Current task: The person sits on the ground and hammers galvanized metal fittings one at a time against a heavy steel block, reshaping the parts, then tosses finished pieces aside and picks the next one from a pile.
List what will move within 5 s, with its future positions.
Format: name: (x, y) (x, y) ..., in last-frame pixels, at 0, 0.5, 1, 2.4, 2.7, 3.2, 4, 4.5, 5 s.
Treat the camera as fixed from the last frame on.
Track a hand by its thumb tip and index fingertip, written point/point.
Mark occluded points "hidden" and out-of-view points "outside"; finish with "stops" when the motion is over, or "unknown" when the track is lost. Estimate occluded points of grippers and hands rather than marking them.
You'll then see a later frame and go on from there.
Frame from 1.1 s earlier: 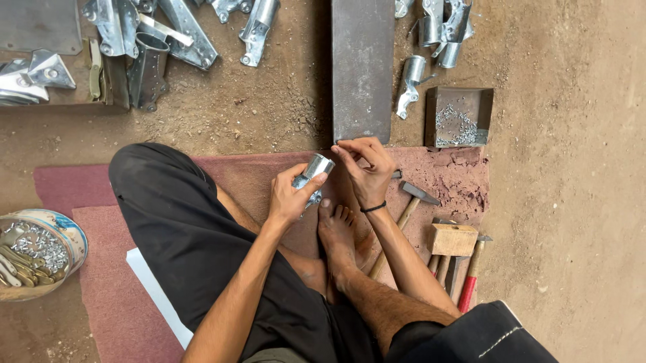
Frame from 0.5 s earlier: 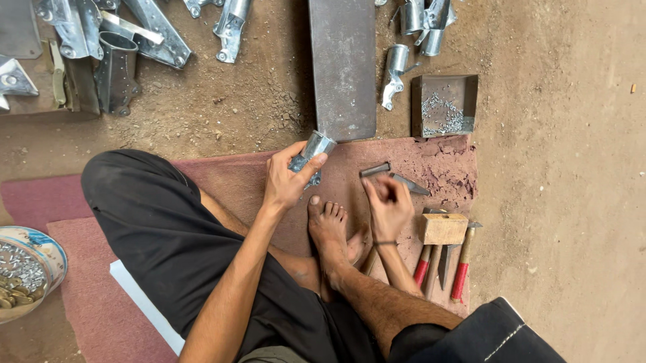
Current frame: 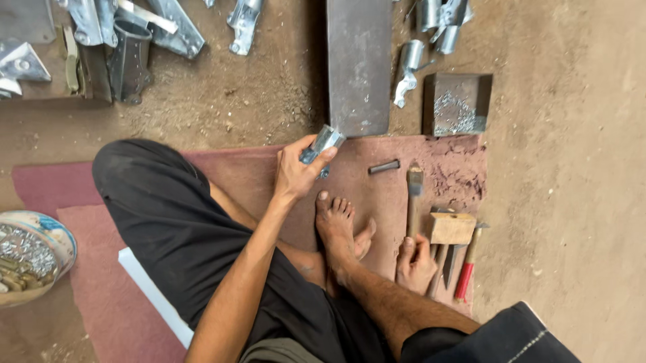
galvanized tubular metal fitting: (323, 144) (322, 145) (318, 145) (323, 139) (324, 138) (332, 124) (349, 114) (356, 116) (359, 121)
steel hammer with plain wooden handle: (414, 208) (433, 212) (366, 178) (388, 171) (457, 244) (380, 188) stops
left hand: (334, 148)/(326, 143) (333, 150)/(324, 142) (333, 149)/(324, 139) (334, 149)/(323, 133) (334, 149)/(325, 137) (338, 162)/(331, 93) (342, 131)/(358, 94) (344, 137)/(357, 100) (341, 139)/(352, 106)
right hand: (409, 238)/(410, 241) (416, 232)/(402, 229) (392, 220)/(387, 226) (408, 195)/(410, 196) (421, 205)/(418, 198) (379, 174)/(386, 158) (360, 129)/(369, 118) (370, 111)/(372, 124) (366, 123)/(363, 139)

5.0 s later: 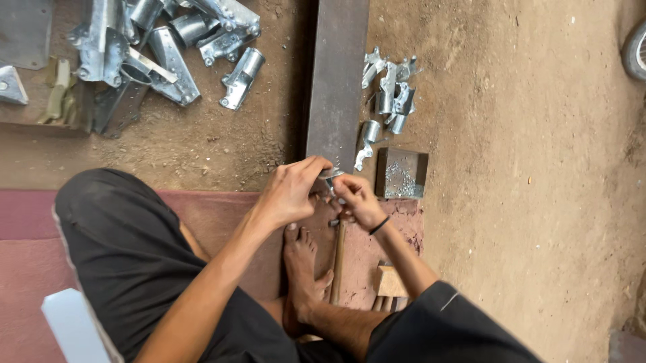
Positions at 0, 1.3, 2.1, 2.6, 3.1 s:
galvanized tubular metal fitting: (329, 179) (284, 160) (289, 161) (293, 162) (296, 162)
steel hammer with plain wooden handle: (339, 242) (339, 242) (358, 237) (390, 215) (372, 208)
left hand: (312, 193)/(325, 167) (296, 171)/(300, 155) (299, 174)/(302, 157) stops
right hand: (335, 182)/(330, 195) (341, 178)/(342, 171) (358, 267)/(358, 268) (375, 243)/(364, 241) (367, 245)/(362, 241)

